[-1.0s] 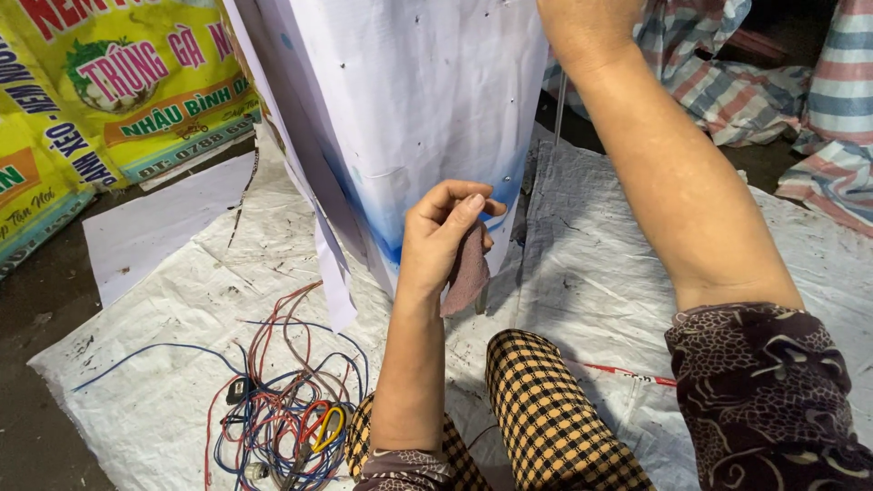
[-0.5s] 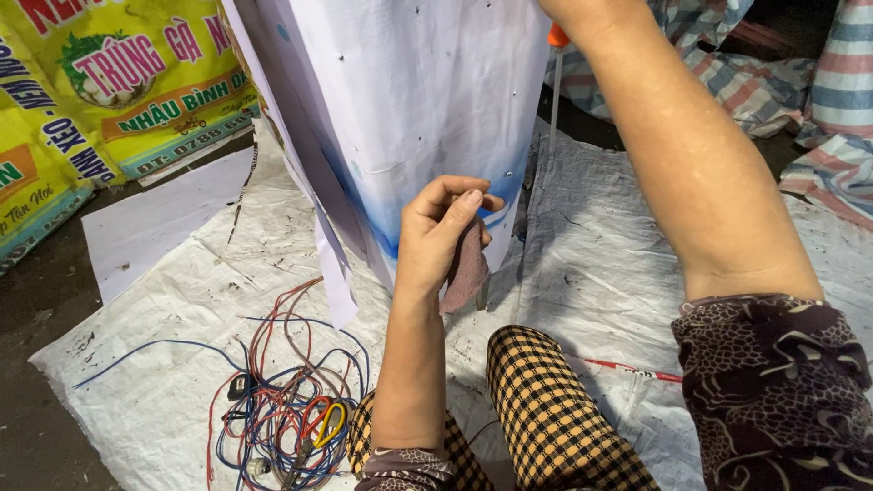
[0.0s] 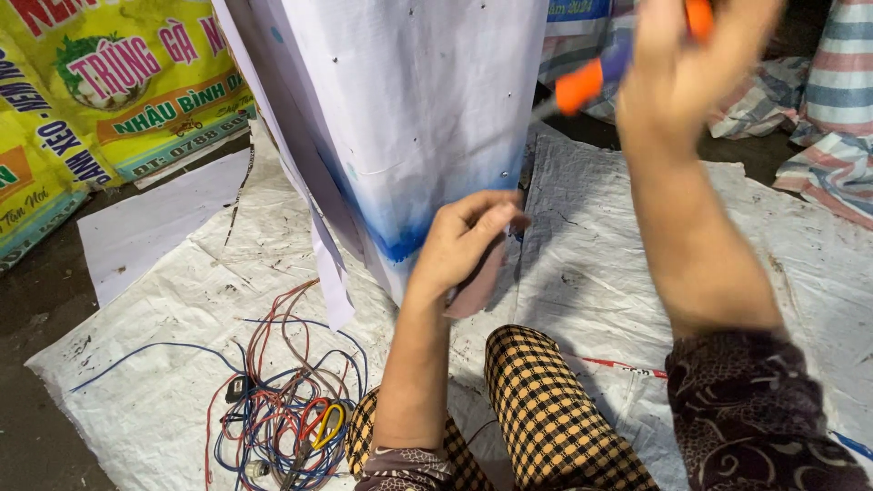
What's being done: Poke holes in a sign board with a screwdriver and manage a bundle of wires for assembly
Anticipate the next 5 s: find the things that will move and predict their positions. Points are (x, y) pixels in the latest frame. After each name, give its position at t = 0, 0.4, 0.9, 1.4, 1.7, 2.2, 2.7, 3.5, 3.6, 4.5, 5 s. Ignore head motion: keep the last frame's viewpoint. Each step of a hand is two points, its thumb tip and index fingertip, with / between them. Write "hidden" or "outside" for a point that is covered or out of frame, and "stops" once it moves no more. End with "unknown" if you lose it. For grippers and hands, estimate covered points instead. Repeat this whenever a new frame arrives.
orange and blue screwdriver: hidden (595, 171) (659, 108) (653, 108) (653, 110) (654, 111) (670, 80) (672, 75) (665, 73) (647, 88) (650, 84)
pinkish-brown cloth rag: (477, 280) (516, 205) (567, 137) (561, 139) (561, 140) (562, 139) (560, 137) (578, 137) (577, 137) (556, 125) (570, 135)
left hand: (502, 205)/(510, 197) (501, 123)/(518, 118) (577, 37)/(594, 22) (571, 40)/(584, 28) (574, 40)/(588, 27) (579, 37)/(591, 42) (569, 30)/(593, 29) (589, 37)/(614, 23) (589, 33)/(609, 26) (565, 38)/(575, 12) (582, 36)/(599, 31)

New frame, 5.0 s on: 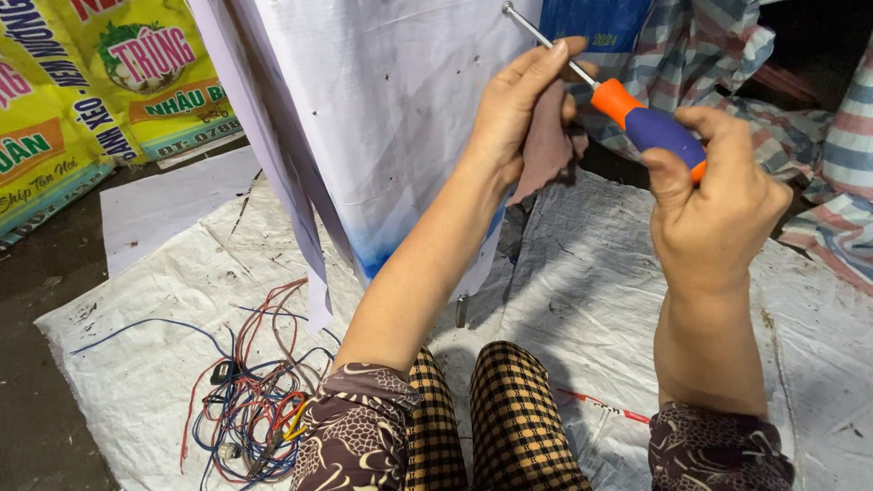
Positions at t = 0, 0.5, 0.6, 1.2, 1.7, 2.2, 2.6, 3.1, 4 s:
orange and blue screwdriver: (611, 98) (604, 93) (607, 91) (607, 89) (617, 82) (612, 79) (613, 91) (611, 101) (615, 83)
pinkish-brown cloth rag: (547, 142) (557, 142) (558, 152) (565, 161) (567, 164) (563, 161) (566, 159) (567, 163) (567, 153)
left hand: (558, 53)/(576, 52) (565, 46)/(578, 70) (573, 53)/(605, 55) (585, 68)/(618, 58) (601, 71)/(628, 53) (589, 60)/(625, 55) (600, 60)/(617, 82) (603, 67)/(612, 94) (597, 60)/(616, 70)
right hand: (653, 151)/(693, 108) (647, 153)/(702, 147) (668, 153)/(698, 163) (663, 146)/(694, 153) (667, 140)/(703, 146) (655, 144)/(704, 134) (667, 159)/(698, 121) (663, 168)/(679, 122) (645, 170)/(726, 84)

